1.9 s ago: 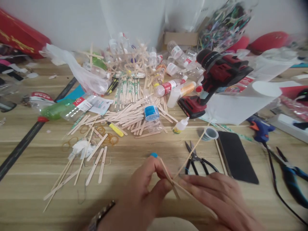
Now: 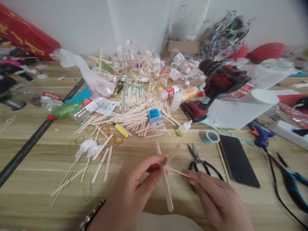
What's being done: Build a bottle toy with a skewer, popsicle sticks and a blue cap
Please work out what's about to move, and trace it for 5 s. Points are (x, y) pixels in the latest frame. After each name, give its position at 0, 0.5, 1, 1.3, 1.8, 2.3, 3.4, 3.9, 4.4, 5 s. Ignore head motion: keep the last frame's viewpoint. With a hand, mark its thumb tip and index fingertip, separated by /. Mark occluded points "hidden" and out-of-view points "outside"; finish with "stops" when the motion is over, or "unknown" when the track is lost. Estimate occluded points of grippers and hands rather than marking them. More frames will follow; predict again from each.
skewer with crossed popsicle sticks: (170, 169) (175, 179) (172, 180) (170, 182) (172, 185) (172, 186) (173, 184) (168, 185) (165, 170) (167, 175)
left hand: (162, 170)/(168, 160) (170, 182)/(178, 174) (173, 178)/(173, 178) (176, 178)/(173, 182) (175, 181)/(173, 187) (178, 181)/(172, 188) (178, 181)/(174, 185) (174, 182)/(173, 189) (168, 166)/(171, 171) (169, 170)/(171, 174)
right hand: (194, 181)/(181, 176) (188, 183)/(183, 160) (182, 175)/(178, 180) (179, 177)/(177, 182) (179, 182)/(176, 187) (180, 183)/(176, 187) (179, 182)/(175, 184) unknown

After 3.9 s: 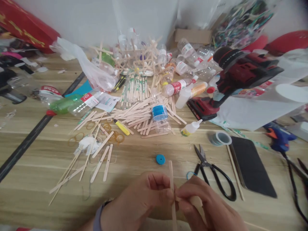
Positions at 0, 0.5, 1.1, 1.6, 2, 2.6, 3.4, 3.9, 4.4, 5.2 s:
skewer with crossed popsicle sticks: (174, 196) (170, 177) (172, 184) (176, 190) (175, 187) (174, 191) (172, 191) (191, 186) (280, 202) (204, 159)
left hand: (182, 195)/(179, 200) (174, 174)/(176, 177) (175, 178)/(177, 182) (181, 187)/(178, 190) (173, 180)/(174, 184) (176, 192)/(173, 191) (174, 186)/(175, 187) (179, 186)/(187, 191) (172, 195)/(177, 197) (151, 185)/(159, 187)

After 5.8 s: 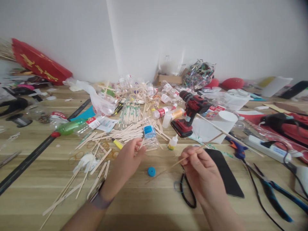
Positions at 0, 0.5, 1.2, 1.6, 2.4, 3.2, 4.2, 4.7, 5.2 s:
skewer with crossed popsicle sticks: (202, 147) (197, 145) (173, 149) (191, 150) (196, 144) (195, 145) (157, 153) (154, 157) (154, 158)
blue bottle cap: (152, 171) (152, 171) (152, 171) (151, 172) (151, 187) (148, 187) (147, 170) stops
small clear bottle with blue label: (150, 133) (149, 128) (122, 138) (120, 140) stops
left hand: (143, 145)/(142, 141) (153, 133)/(143, 121) (129, 146)/(123, 133) (150, 175)/(152, 173) (151, 194)/(154, 187) (149, 194)/(151, 188) (150, 169)/(153, 164) (144, 167)/(141, 159) (145, 164)/(142, 162)
right hand: (189, 152)/(188, 153) (192, 148)/(191, 149) (170, 152)/(169, 152) (190, 151)/(190, 152) (194, 143)/(197, 143) (194, 142)/(198, 144) (150, 164)/(148, 168) (144, 170)/(145, 162) (144, 168)/(145, 160)

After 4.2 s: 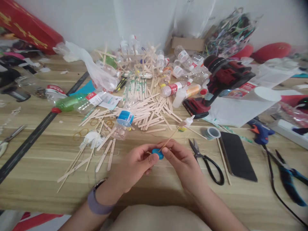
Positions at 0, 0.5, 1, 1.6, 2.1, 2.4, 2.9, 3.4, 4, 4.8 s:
skewer with crossed popsicle sticks: (171, 137) (165, 138) (165, 136) (166, 132) (166, 134) (164, 130) (166, 131) (161, 127) (162, 137) (154, 131)
blue bottle cap: (158, 153) (156, 154) (157, 151) (156, 147) (157, 149) (159, 141) (162, 138) (161, 110) (164, 115) (162, 120)
left hand: (161, 153)/(163, 147) (153, 149)/(148, 140) (154, 145)/(150, 142) (155, 144)/(152, 142) (159, 147)/(154, 143) (157, 148)/(157, 150) (159, 147)/(158, 143) (163, 120)/(165, 117) (164, 126)/(166, 122) (165, 146)/(167, 145)
right hand: (162, 148)/(158, 151) (153, 153)/(153, 144) (153, 150)/(153, 141) (155, 145)/(157, 138) (153, 151)/(153, 142) (160, 144)/(161, 135) (161, 143)/(157, 147) (158, 151)/(153, 151) (177, 140)/(172, 139) (176, 140)/(175, 145)

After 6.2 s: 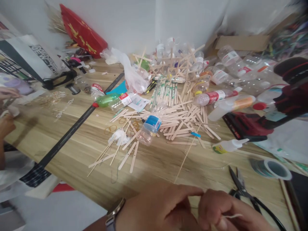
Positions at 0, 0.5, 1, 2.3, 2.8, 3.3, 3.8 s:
thin string with short stick handle: hidden hidden hidden (169, 179) (169, 180) (165, 178) (151, 199)
small bent wire: hidden hidden (156, 171) (163, 176) (163, 176) (160, 175) (134, 172)
left hand: (193, 217)/(199, 196) (128, 152)/(133, 151) (148, 167)/(152, 169) (156, 175)/(160, 179) (157, 177)/(161, 181) (156, 176)/(157, 181) (109, 138)/(111, 136)

